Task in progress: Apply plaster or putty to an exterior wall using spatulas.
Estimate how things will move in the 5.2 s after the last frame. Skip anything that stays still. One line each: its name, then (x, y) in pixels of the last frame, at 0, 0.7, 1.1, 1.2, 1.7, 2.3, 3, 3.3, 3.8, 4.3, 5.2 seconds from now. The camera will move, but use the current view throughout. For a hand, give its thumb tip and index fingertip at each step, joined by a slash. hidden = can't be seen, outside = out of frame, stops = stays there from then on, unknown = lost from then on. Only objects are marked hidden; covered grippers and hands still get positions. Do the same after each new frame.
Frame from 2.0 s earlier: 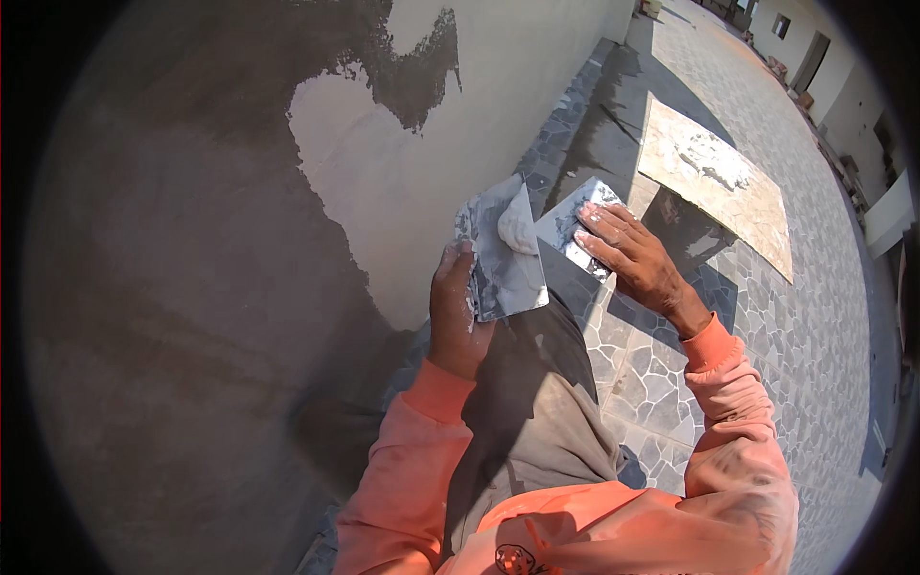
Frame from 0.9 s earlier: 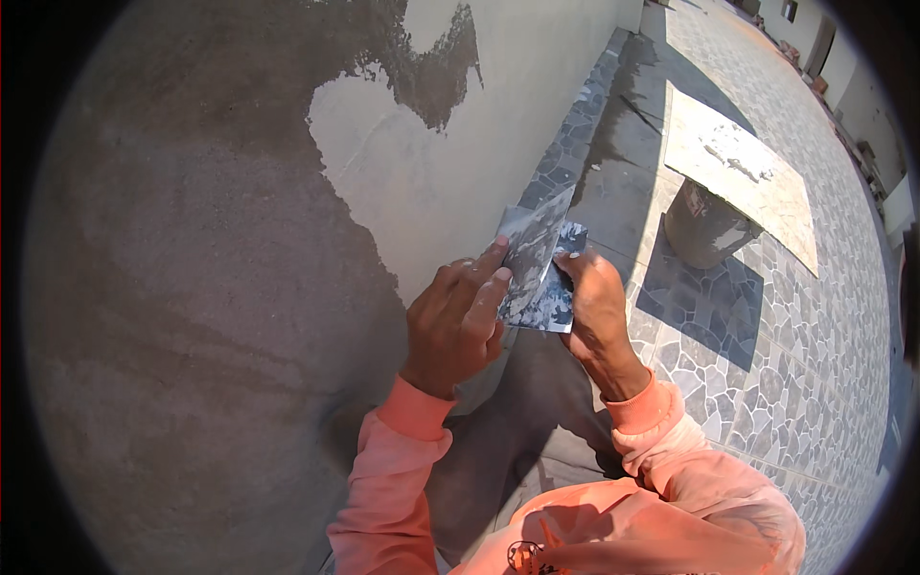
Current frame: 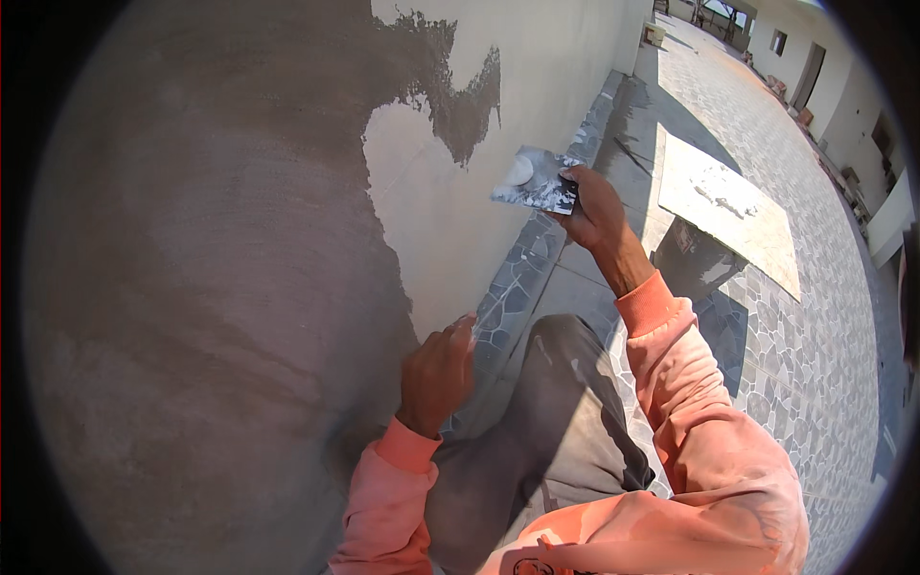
flat steel scraper blade with rounded corner: (473, 319) (483, 318) (483, 320) (478, 319) (459, 329) (444, 322) (448, 325) (446, 325) (437, 309) (433, 308) (471, 321)
dark rectangular steel scraper blade: (536, 181) (501, 142) (487, 37) (506, 15) (526, 177) (516, 266) (482, 178) (477, 203) (475, 325) (551, 334) (540, 245)
left hand: (469, 343)/(472, 323) (463, 345)/(460, 321) (465, 347)/(461, 321) (462, 346)/(456, 321) (443, 338)/(448, 322) (433, 337)/(430, 310) (419, 321)/(425, 311) (417, 322)/(423, 311) (435, 348)/(426, 317) (415, 336)/(404, 318) (466, 353)/(465, 325)
right hand: (568, 169)/(558, 167) (502, 111)/(493, 123) (482, 19)/(489, 20) outside/(494, 1) (566, 212)/(547, 182) (545, 293)/(522, 269) (483, 200)/(485, 189) (498, 218)/(486, 205) (517, 346)/(481, 333) (577, 346)/(563, 320) (572, 240)/(562, 239)

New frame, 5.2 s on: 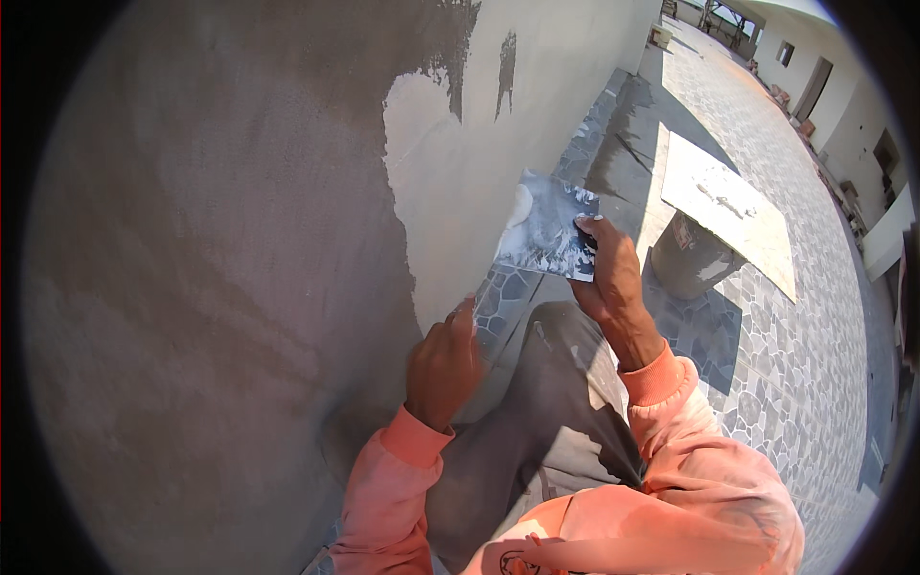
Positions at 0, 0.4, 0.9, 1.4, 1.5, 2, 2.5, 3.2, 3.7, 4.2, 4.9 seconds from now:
flat steel scraper blade with rounded corner: (476, 299) (485, 297) (481, 298) (483, 298) (483, 299) (477, 303) (477, 304) (469, 308) (462, 311) stops
dark rectangular steel scraper blade: (548, 227) (536, 138) (518, 115) (519, 35) (518, 15) (557, 107) (523, 115) outside (539, 92) (524, 9) (547, 149)
left hand: (469, 333)/(471, 302) (467, 329)/(464, 299) (465, 325)/(459, 297) (466, 327)/(460, 298) (467, 326)/(460, 298) (461, 324)/(453, 296) (462, 323)/(455, 296) (450, 314)/(445, 296) (443, 312)/(438, 295) (442, 310)/(440, 297) (433, 307)/(435, 298)
right hand: (579, 224)/(570, 222) (554, 121)/(542, 124) (527, 94)/(525, 100) (515, 48)/(537, 15) (514, 32)/outside (566, 87)/(556, 90) (521, 101)/(521, 105) outside (535, 78)/(533, 81) outside/(522, 5) (547, 132)/(545, 136)

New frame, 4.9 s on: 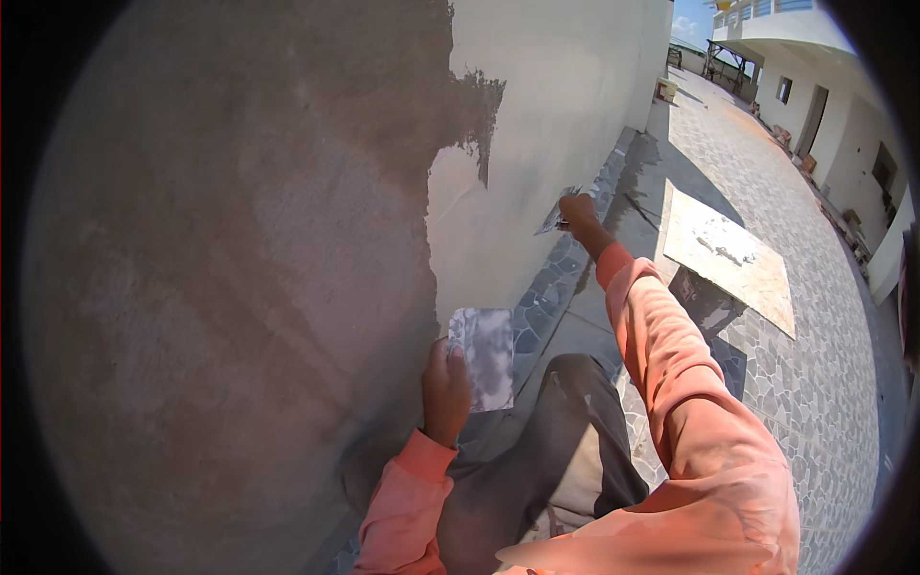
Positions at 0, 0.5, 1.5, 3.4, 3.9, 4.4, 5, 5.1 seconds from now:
flat steel scraper blade with rounded corner: (482, 358) (482, 358) (486, 359) (468, 356) (476, 363) (476, 374) (463, 364) (464, 372)
dark rectangular steel scraper blade: (559, 211) (537, 191) (523, 147) (531, 350) (539, 323) (518, 368) (575, 346) (547, 344)
left hand: (456, 351)/(458, 344) (458, 351)/(457, 344) (454, 350)/(463, 354) (453, 352)/(462, 342) (463, 365)/(462, 346) (465, 356)/(477, 352) (447, 367)/(452, 363) (452, 368)/(461, 363)
right hand: (559, 196)/(558, 200) (539, 178)/(537, 184) (566, 130)/(553, 132) (549, 363)/(538, 341) (560, 308)/(542, 319) (529, 350)/(527, 365) (592, 366)/(586, 350) (571, 380)/(563, 349)

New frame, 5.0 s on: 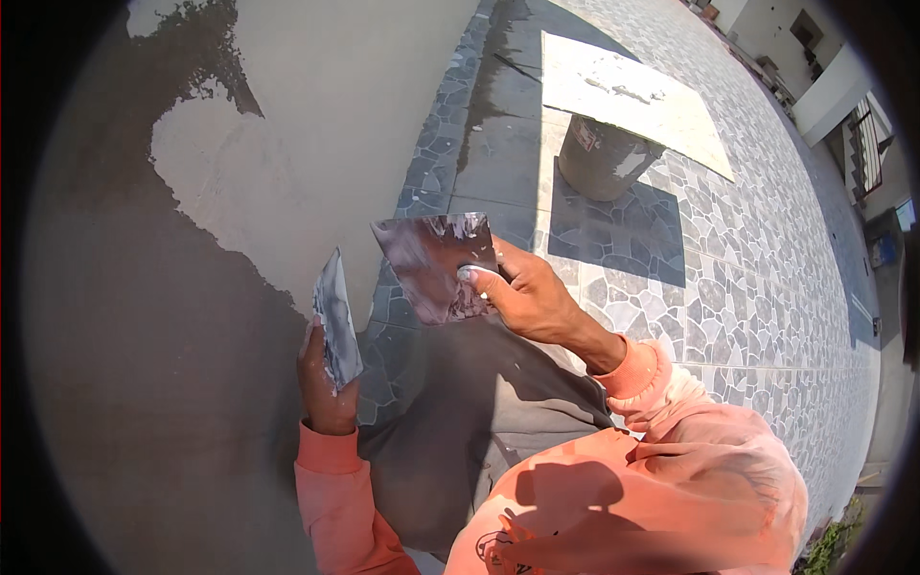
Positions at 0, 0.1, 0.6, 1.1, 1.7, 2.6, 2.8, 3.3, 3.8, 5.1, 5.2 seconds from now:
flat steel scraper blade with rounded corner: (335, 319) (341, 327) (346, 335) (339, 340) (339, 350) (344, 335) (345, 341) (336, 339) (332, 350) (321, 345) (321, 345)
dark rectangular steel scraper blade: (437, 264) (388, 285) (495, 194) (639, 96) (630, 99) (636, 77) (557, 84) outside (241, 107) outside outside
left hand: (318, 332)/(324, 322) (324, 331)/(334, 316) (322, 342)/(330, 331) (345, 366)/(323, 333) (336, 363)/(326, 338) (327, 338)/(332, 326) (336, 346)/(338, 327) (309, 338)/(323, 327) (295, 345)/(313, 326) (295, 348)/(307, 331) (291, 344)/(307, 331)
right hand: (468, 283)/(454, 263) (441, 317)/(411, 285) (539, 227)/(514, 196) (664, 106)/(648, 88) (663, 110)/(647, 101) (648, 90)/(646, 80) (572, 95)/(572, 86) outside (272, 126)/(226, 109) outside outside

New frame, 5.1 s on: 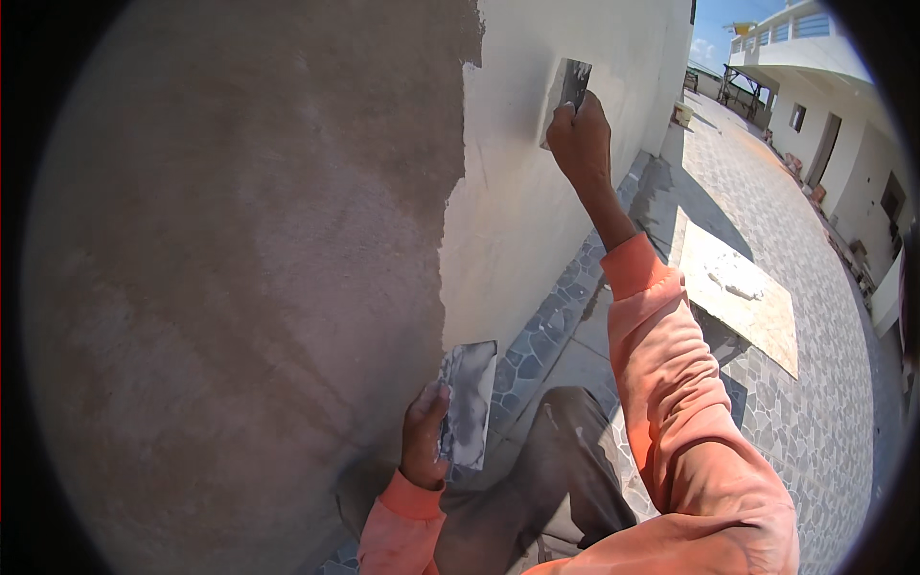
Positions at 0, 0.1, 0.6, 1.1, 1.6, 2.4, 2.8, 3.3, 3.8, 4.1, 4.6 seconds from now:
flat steel scraper blade with rounded corner: (466, 404) (466, 404) (469, 406) (472, 410) (450, 423) (448, 357) (451, 412) (433, 379) (496, 403) (489, 406) (503, 411)
dark rectangular steel scraper blade: (566, 101) (560, 86) (455, 227) (544, 247) (484, 242) (436, 459) (500, 403) (541, 422) (519, 424) (514, 424) (523, 421)
left hand: (445, 395)/(458, 389) (443, 392)/(458, 389) (449, 400)/(461, 388) (448, 394)/(462, 384) (424, 410)/(439, 394) (429, 427)/(447, 406) (434, 420)/(441, 401) (412, 399)/(402, 392) (486, 430)/(467, 415) (475, 437)/(459, 423) (483, 440)/(484, 423)
right hand: (563, 108)/(572, 100) (551, 102)/(558, 95) (482, 256)/(461, 219) (547, 254)/(544, 252) (479, 281)/(489, 247) (491, 459)/(460, 451) (536, 412)/(505, 408) (560, 423)/(554, 408) (542, 426)/(535, 411) (540, 421)/(529, 417) (539, 418)/(527, 408)

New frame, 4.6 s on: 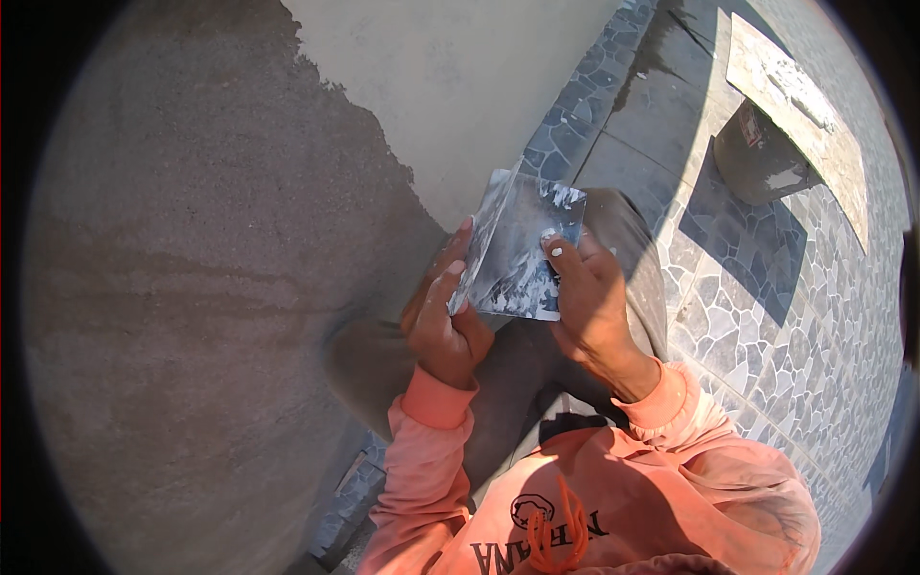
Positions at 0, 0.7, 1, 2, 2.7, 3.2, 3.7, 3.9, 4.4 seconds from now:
flat steel scraper blade with rounded corner: (483, 239) (480, 252) (478, 255) (457, 267) (661, 222) (637, 188) (627, 180) stops
dark rectangular steel scraper blade: (526, 247) (521, 253) (521, 253) (543, 180) (506, 235) (498, 250) stops
left hand: (456, 288)/(459, 261) (465, 303)/(454, 268) (490, 318)/(455, 264) (422, 306)/(429, 280) (619, 272)/(640, 226) (607, 248)/(604, 205) (605, 241)/(600, 191) (606, 238)/(598, 186) (610, 230)/(600, 172)
right hand: (548, 241)/(531, 226) (540, 237)/(524, 224) (539, 235)/(518, 222) (580, 171)/(570, 173) (512, 225)/(512, 222) (503, 251)/(507, 243) (506, 263)/(513, 248) (499, 262)/(507, 246) (508, 254)/(511, 242)

